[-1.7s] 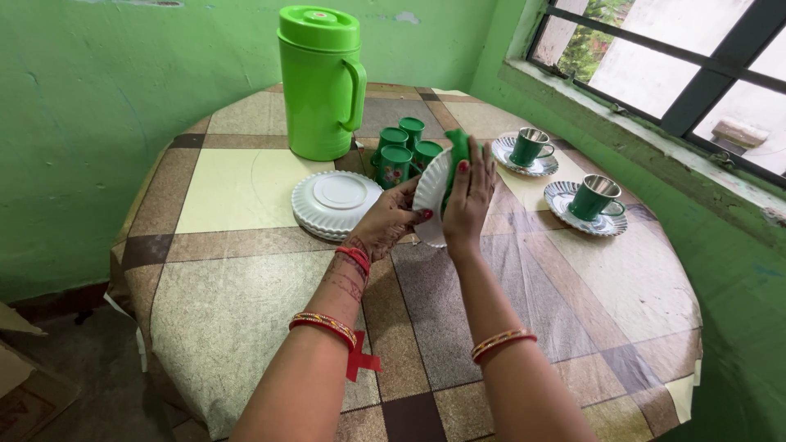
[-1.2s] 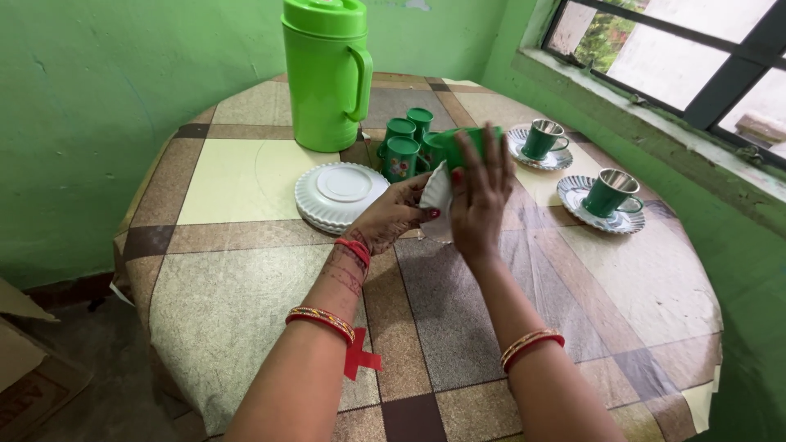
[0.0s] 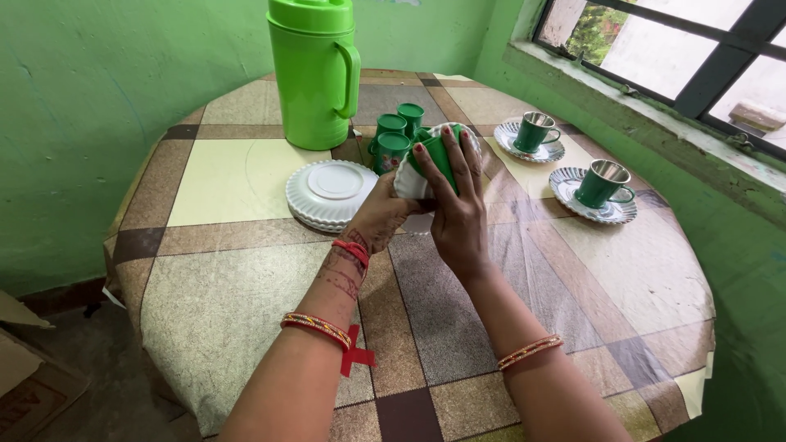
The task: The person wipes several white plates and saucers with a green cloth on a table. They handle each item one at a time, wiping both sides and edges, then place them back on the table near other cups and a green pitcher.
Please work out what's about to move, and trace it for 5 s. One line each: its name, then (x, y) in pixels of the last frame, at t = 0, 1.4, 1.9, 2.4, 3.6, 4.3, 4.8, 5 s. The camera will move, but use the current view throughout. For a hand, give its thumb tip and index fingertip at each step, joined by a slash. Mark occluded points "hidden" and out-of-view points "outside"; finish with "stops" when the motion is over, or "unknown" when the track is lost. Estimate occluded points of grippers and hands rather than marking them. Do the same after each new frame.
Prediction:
white fluted saucer with floral face: (435, 166) (442, 183) (462, 175) (387, 130) (434, 162) (435, 163) (443, 176) (439, 174)
green cloth: (442, 157) (450, 148) (481, 200) (426, 209) (449, 151) (439, 152) (450, 153) (438, 151)
left hand: (433, 203)/(432, 176) (446, 204)/(450, 162) (449, 203)/(455, 161) (380, 147)/(367, 119) (396, 155)/(414, 148) (387, 150)/(416, 147) (400, 152)/(436, 159) (402, 155)/(435, 161)
right hand: (448, 187)/(420, 158) (457, 174)/(445, 141) (501, 172)/(499, 156) (435, 189)/(422, 191) (448, 170)/(450, 135) (439, 175)/(438, 141) (448, 172)/(450, 138) (440, 175)/(439, 142)

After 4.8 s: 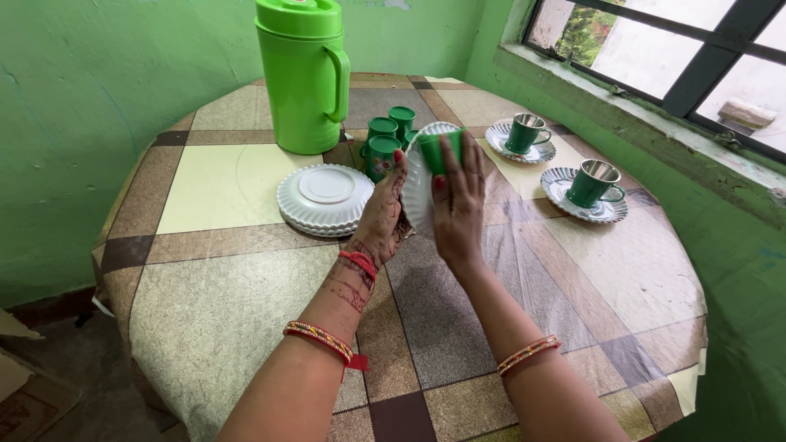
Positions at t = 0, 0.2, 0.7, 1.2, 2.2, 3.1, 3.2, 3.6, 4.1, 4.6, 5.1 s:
white fluted saucer with floral face: (435, 178) (430, 176) (431, 179) (436, 187) (444, 205) (440, 170) (433, 161) (392, 147) (401, 161) (436, 181) (453, 188)
green cloth: (441, 155) (429, 153) (422, 155) (432, 153) (475, 154) (455, 202) (443, 210) (401, 233) (489, 141) (432, 192) (471, 181)
left hand: (390, 155)/(427, 161) (393, 158)/(427, 163) (425, 202)/(424, 161) (435, 213)/(436, 171) (445, 225)/(449, 192) (431, 203)/(435, 164) (424, 195)/(425, 157) (399, 172)/(390, 143) (353, 145)/(372, 147) (389, 155)/(429, 161) (413, 161)/(428, 171)
right hand: (440, 175)/(441, 140) (431, 178)/(429, 144) (427, 180)/(418, 149) (432, 174)/(427, 140) (482, 160)/(489, 132) (484, 174)/(457, 177) (465, 179)/(436, 183) (399, 203)/(386, 220) (494, 145)/(493, 123) (446, 175)/(442, 138) (485, 160)/(495, 172)

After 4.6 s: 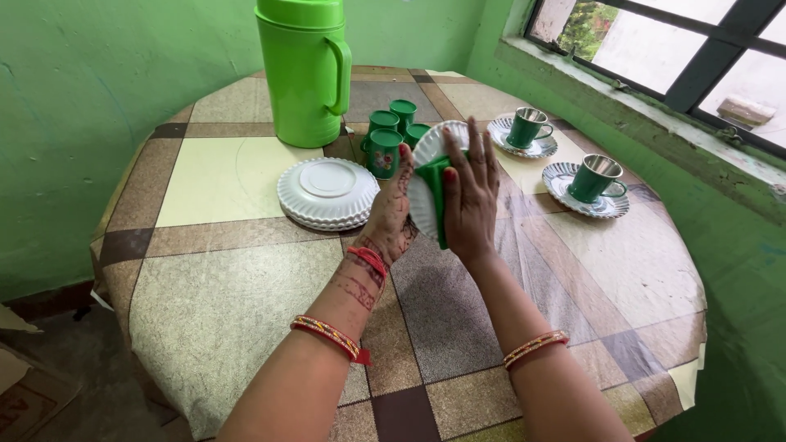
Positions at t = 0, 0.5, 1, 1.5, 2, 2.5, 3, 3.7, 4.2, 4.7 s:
white fluted saucer with floral face: (442, 179) (459, 187) (418, 163) (440, 192) (443, 198) (447, 192) (428, 177) (448, 204) (435, 191) (439, 193)
green cloth: (438, 190) (477, 179) (413, 168) (448, 161) (459, 161) (464, 160) (437, 162) (460, 156) (427, 162) (433, 160)
left hand: (396, 152)/(434, 159) (420, 159)/(433, 169) (358, 140)/(399, 134) (413, 155)/(428, 160) (422, 159)/(447, 163) (418, 157)/(441, 160) (401, 154)/(415, 143) (430, 167)/(454, 158) (384, 157)/(416, 146) (397, 152)/(420, 153)
right hand: (453, 173)/(449, 136) (491, 158)/(501, 171) (404, 195)/(410, 151) (440, 176)/(450, 140) (459, 171)/(469, 138) (460, 169)/(475, 136) (424, 175)/(442, 136) (450, 167)/(465, 135) (419, 188)/(419, 159) (422, 186)/(427, 158)

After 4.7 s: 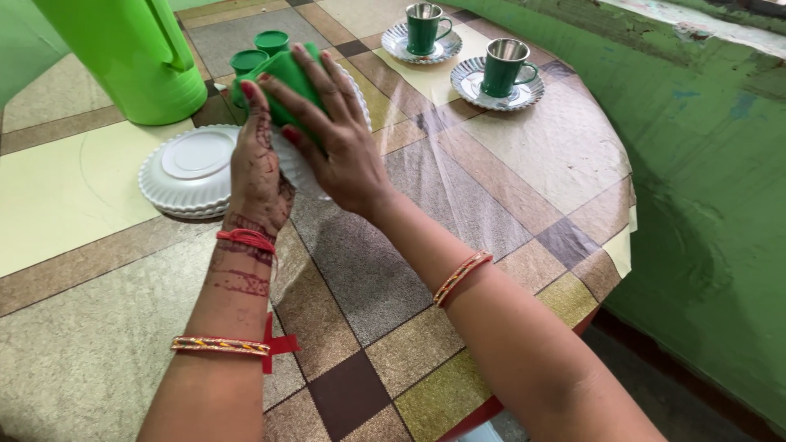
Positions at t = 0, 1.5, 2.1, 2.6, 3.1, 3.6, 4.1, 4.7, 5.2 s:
white fluted saucer with floral face: (319, 129) (311, 124) (314, 129) (332, 130) (329, 125) (345, 126) (324, 131) (330, 102) (272, 86)
green cloth: (292, 88) (327, 78) (315, 66) (334, 58) (319, 66) (379, 78) (319, 75) (365, 129) (374, 90)
left hand: (238, 90)/(283, 85) (241, 95)/(276, 82) (243, 87)/(291, 91) (324, 124)/(317, 87) (325, 148)/(328, 108) (324, 153)/(326, 105) (341, 165)/(344, 143) (337, 145)/(328, 113) (277, 94)/(260, 85)
right hand: (293, 126)/(282, 88) (329, 103)/(330, 59) (315, 101)/(320, 61) (335, 85)/(336, 48) (312, 95)/(304, 54) (401, 69)/(383, 58) (321, 94)/(331, 53) (394, 98)/(362, 109) (388, 83)/(376, 81)

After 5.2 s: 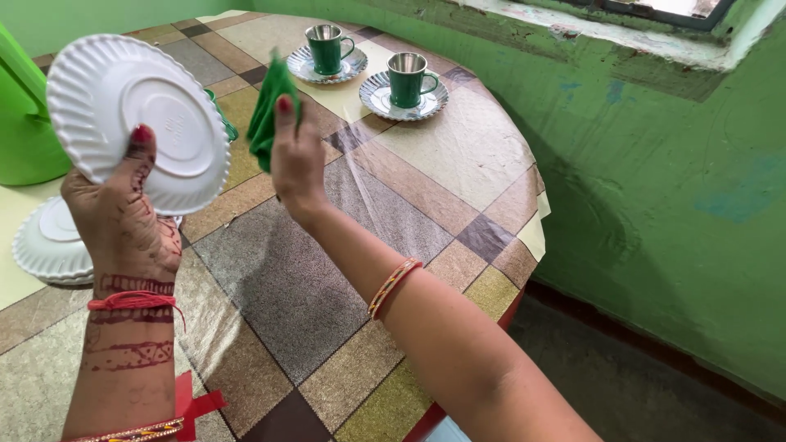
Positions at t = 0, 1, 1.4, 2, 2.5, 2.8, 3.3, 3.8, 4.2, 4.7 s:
white fluted saucer with floral face: (140, 124) (158, 131) (215, 146) (188, 141) (230, 154) (196, 144) (200, 159) (204, 136) (160, 137) (223, 140)
green cloth: (270, 113) (195, 126) (182, 126) (151, 148) (217, 110) (222, 113) (168, 109) (248, 96) (141, 136) (283, 133)
left hand: (146, 132)/(127, 123) (37, 155)/(104, 96) (94, 143)/(155, 103) (38, 164)/(96, 106) (94, 139)/(192, 96) (22, 136)/(144, 72) (124, 134)/(192, 98) (112, 123)/(166, 99) (20, 139)/(116, 101) (98, 116)/(183, 117)
right hand: (282, 105)/(273, 103) (187, 147)/(191, 95) (183, 161)/(177, 100) (155, 192)/(137, 132) (213, 118)/(225, 70) (214, 121)/(229, 80) (165, 126)/(151, 73) (246, 100)/(260, 59) (142, 158)/(128, 85) (289, 93)/(274, 91)

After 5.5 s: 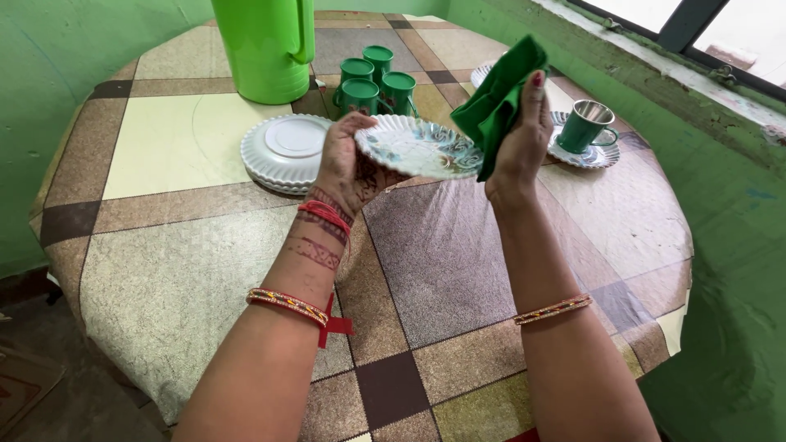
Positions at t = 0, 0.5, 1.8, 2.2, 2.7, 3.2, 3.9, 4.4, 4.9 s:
white fluted saucer with floral face: (420, 147) (419, 139) (415, 144) (402, 144) (402, 136) (409, 137) (399, 102) (410, 127) (350, 114)
green cloth: (497, 104) (375, 116) (437, 89) (408, 95) (447, 124) (451, 127) (434, 138) (453, 130) (417, 155)
left hand: (368, 112)/(388, 116) (353, 110)/(375, 103) (398, 135)/(407, 88) (387, 124)/(410, 108) (375, 110)/(404, 82) (375, 131)/(399, 103) (363, 116)/(360, 84) (376, 127)/(384, 92) (325, 123)/(308, 94)
right hand: (540, 82)/(514, 69) (380, 125)/(377, 84) (428, 121)/(433, 65) (402, 111)/(395, 68) (441, 110)/(447, 81) (444, 118)/(448, 89) (440, 117)/(446, 104) (449, 114)/(458, 88) (431, 139)/(428, 148)

